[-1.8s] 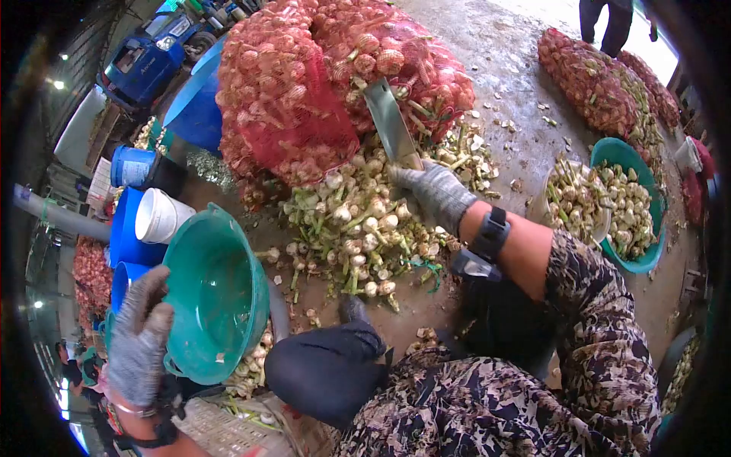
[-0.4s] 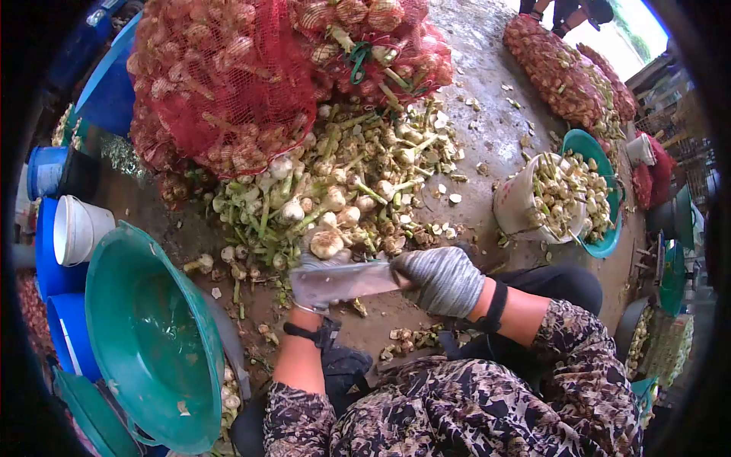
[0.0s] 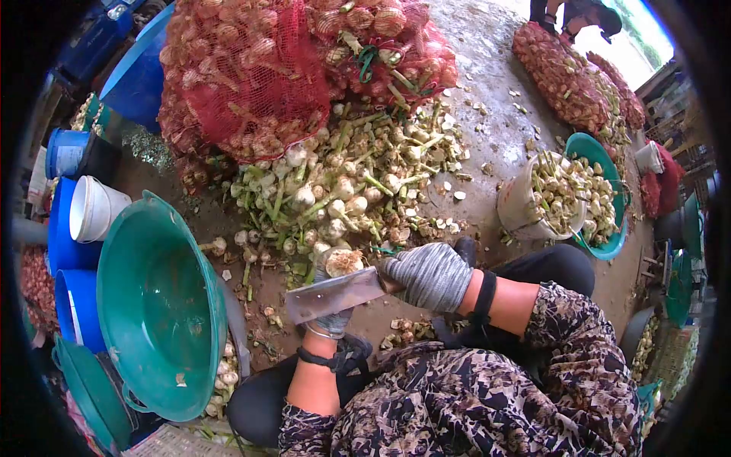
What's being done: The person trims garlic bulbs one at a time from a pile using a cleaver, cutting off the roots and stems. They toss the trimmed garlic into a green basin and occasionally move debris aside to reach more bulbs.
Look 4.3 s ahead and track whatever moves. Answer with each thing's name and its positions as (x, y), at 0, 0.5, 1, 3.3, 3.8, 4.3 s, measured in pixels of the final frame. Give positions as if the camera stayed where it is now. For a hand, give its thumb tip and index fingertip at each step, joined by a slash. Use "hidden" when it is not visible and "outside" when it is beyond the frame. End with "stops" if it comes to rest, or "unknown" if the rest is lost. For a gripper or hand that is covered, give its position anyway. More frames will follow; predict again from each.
steel cleaver: (337, 295) (380, 305) (382, 221) (432, 208) (386, 215) (357, 256)
garlic bulb: (342, 263) (379, 279) (395, 277) (138, 335) (183, 261) (183, 261)
left hand: (356, 277)/(354, 258) (386, 289)/(390, 270) (422, 283)/(389, 243) (169, 329)/(180, 283) (332, 246)/(308, 241) (344, 239)/(341, 227)
right hand: (394, 281)/(393, 272) (420, 273)/(411, 267) (393, 272)/(390, 256) (434, 217)/(437, 219) (422, 242)/(425, 232) (416, 257)/(412, 250)

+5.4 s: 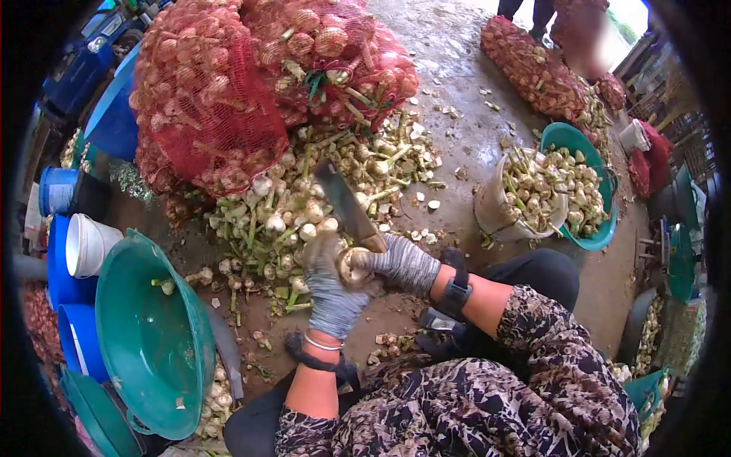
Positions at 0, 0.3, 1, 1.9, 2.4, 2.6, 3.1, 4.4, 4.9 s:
steel cleaver: (348, 208) (350, 259) (372, 232) (346, 253) (359, 256) (341, 262) (297, 314) (322, 293) (337, 241)
garlic bulb: (354, 266) (350, 268) (140, 255) (155, 314) stops
garlic bulb: hidden hidden hidden hidden hidden (319, 302) (312, 288) (328, 280) (150, 331)
left hand: (374, 269)/(343, 238) (338, 263)/(341, 250) (119, 260)/(119, 250) (291, 278)/(302, 272) (319, 299)/(312, 285) (325, 302)/(312, 289) (302, 298)/(305, 282) (340, 296)/(342, 287) (271, 287)/(279, 284)
right hand: (353, 252)/(356, 260) (356, 291)/(356, 257) (370, 242)/(383, 238) (353, 268)/(357, 258) (385, 270)/(389, 261) (374, 278)/(379, 268) (352, 297)/(345, 292) (372, 287)/(368, 276) (370, 261)/(378, 251)

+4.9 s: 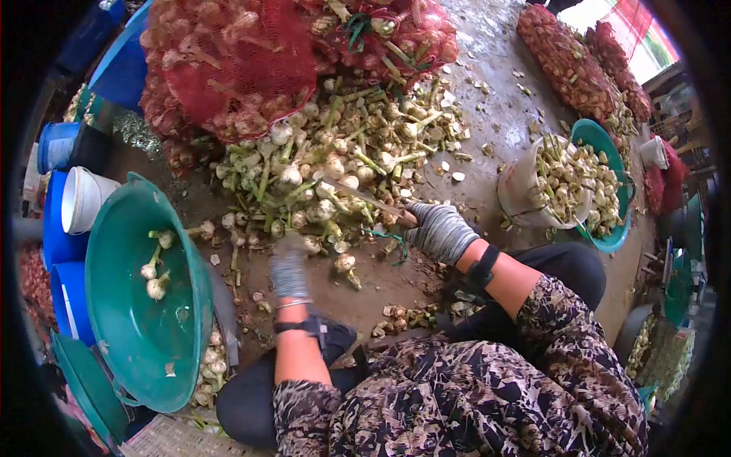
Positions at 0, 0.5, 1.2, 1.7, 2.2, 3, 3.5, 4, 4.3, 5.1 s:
steel cleaver: (365, 200) (361, 226) (340, 286) (402, 211) (346, 245) (377, 167) (340, 255) (341, 285) (391, 180) (347, 237)
garlic bulb: (344, 263) (344, 257) (343, 252) (357, 273) (368, 265) (363, 259) (350, 232) (347, 247) (213, 271) (179, 252)
left hand: (281, 245)/(290, 243) (358, 254)/(345, 246) (356, 267)/(352, 248) (383, 280)/(354, 249) (346, 244)/(358, 234) (364, 257)/(340, 222) (366, 254)/(345, 226) (364, 265)/(347, 241) (211, 301)/(215, 235) (321, 239)/(321, 233)
right hand: (402, 226)/(410, 216) (401, 243)/(406, 233) (405, 280)/(399, 271) (428, 230)/(427, 224) (380, 279)/(378, 240) (377, 215)/(382, 227) (398, 260)/(397, 247) (403, 269)/(399, 263) (426, 206)/(433, 199) (393, 244)/(394, 236)

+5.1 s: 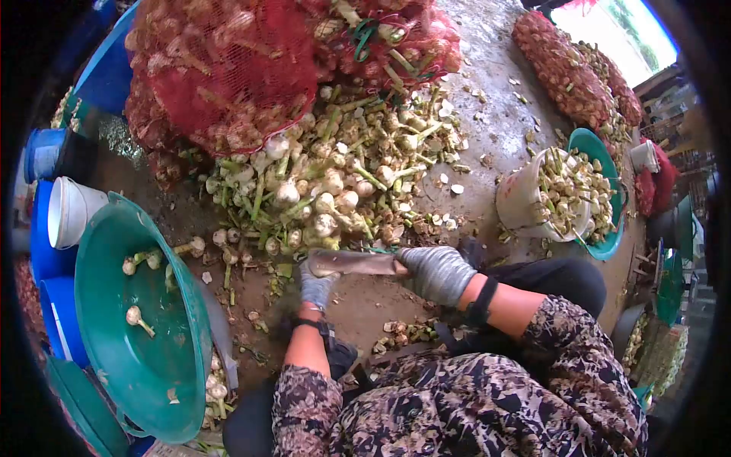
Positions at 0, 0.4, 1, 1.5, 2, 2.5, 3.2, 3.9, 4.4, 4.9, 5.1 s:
steel cleaver: (354, 263) (336, 314) (406, 225) (386, 229) (363, 280) (401, 227) (341, 260) (350, 331) (415, 192) (341, 291) (339, 314)
garlic bulb: (319, 265) (328, 264) (355, 293) (375, 271) (346, 266) (138, 280) stops
garlic bulb: hidden hidden hidden hidden hidden hidden hidden (333, 277) (353, 310) (365, 297) (344, 272)
left hand: (320, 257)/(318, 250) (340, 283)/(331, 266) (342, 299)/(352, 275) (384, 286)/(344, 253) (357, 288)/(354, 275) (300, 254)/(299, 232) (334, 269)/(333, 249) (353, 309)/(339, 283) (398, 334)/(357, 294) (361, 286)/(365, 265) (361, 295)/(361, 279)
right hand: (403, 270)/(403, 261) (402, 301)/(395, 291) (442, 250)/(444, 246) (396, 299)/(392, 270) (425, 274)/(425, 266) (427, 249)/(428, 242) (407, 273)/(408, 262) (412, 306)/(410, 299) (438, 215)/(438, 216) (384, 328)/(380, 279) (401, 316)/(399, 290)

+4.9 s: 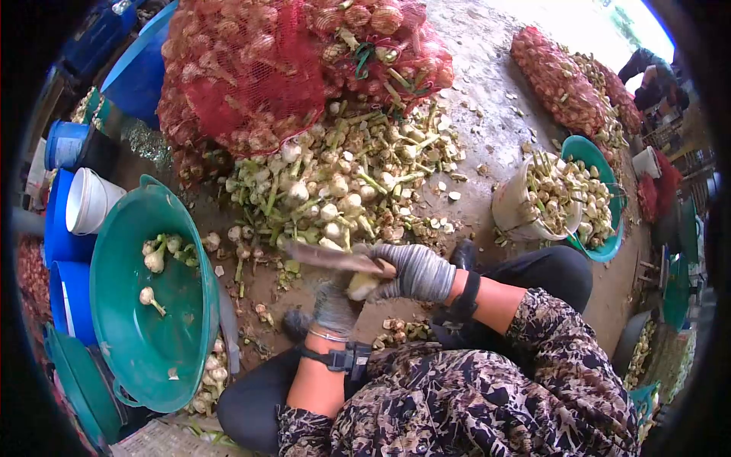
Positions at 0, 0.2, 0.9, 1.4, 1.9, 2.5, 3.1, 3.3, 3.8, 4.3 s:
steel cleaver: (336, 259) (333, 280) (380, 205) (353, 237) (349, 223) (350, 242) (332, 283) (337, 284) (373, 188) (374, 204)
garlic bulb: (362, 283) (345, 262) (178, 275) stops
garlic bulb: hidden hidden (332, 233) (353, 265) (360, 260) (335, 262) (343, 253) (342, 258) (166, 282) (186, 292)
left hand: (355, 262)/(361, 248) (357, 276)/(358, 263) (347, 228)/(333, 220) (353, 259)/(362, 246) (382, 275)/(368, 255) (365, 264)/(344, 235) (359, 266)/(350, 245) (360, 273)/(347, 249) (181, 276)/(195, 244) (360, 241)/(337, 232)
right hand: (371, 293)/(370, 254) (387, 284)/(386, 262) (407, 231)/(414, 228) (399, 251)/(404, 240) (377, 261)/(383, 233) (396, 258)/(401, 247) (398, 274)/(392, 267) (398, 275)/(393, 267) (408, 222)/(414, 211) (407, 235)/(410, 222)

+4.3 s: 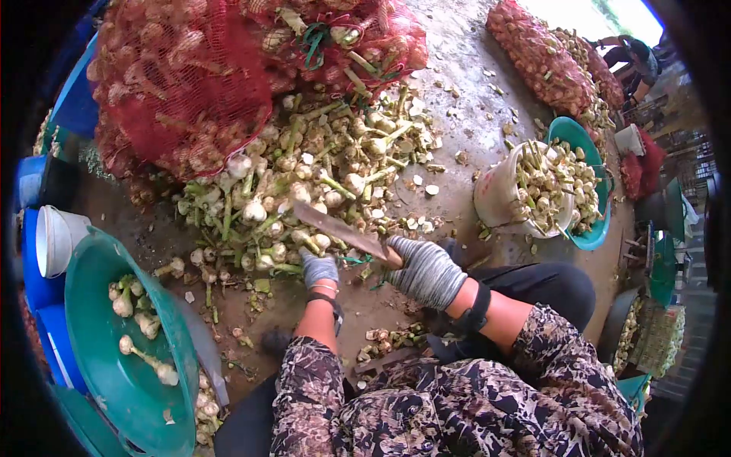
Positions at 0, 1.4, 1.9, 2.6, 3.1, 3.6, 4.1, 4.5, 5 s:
steel cleaver: (340, 232) (351, 250) (327, 276) (379, 235) (329, 233) (292, 290) (331, 277) (354, 275) (298, 355)
garlic bulb: (320, 242) (327, 319) (340, 283) (109, 389) (110, 340) stops
garlic bulb: hidden hidden hidden hidden hidden (300, 250) (332, 319) (303, 308) (310, 293)
left hand: (331, 252)/(305, 243) (359, 352)/(330, 321) (333, 315)/(305, 283) (124, 400)/(112, 358) (270, 207)/(245, 200) (306, 260)/(307, 250) (354, 327)/(326, 293) (331, 322)/(300, 285) (324, 318)/(308, 290)
right hand: (384, 267)/(386, 248) (394, 275)/(396, 267) (346, 326)/(345, 285) (379, 261)/(390, 250) (362, 272)/(371, 256) (365, 291)/(363, 274) (350, 319)/(360, 292) (352, 300)/(359, 293) (370, 336)/(363, 326)

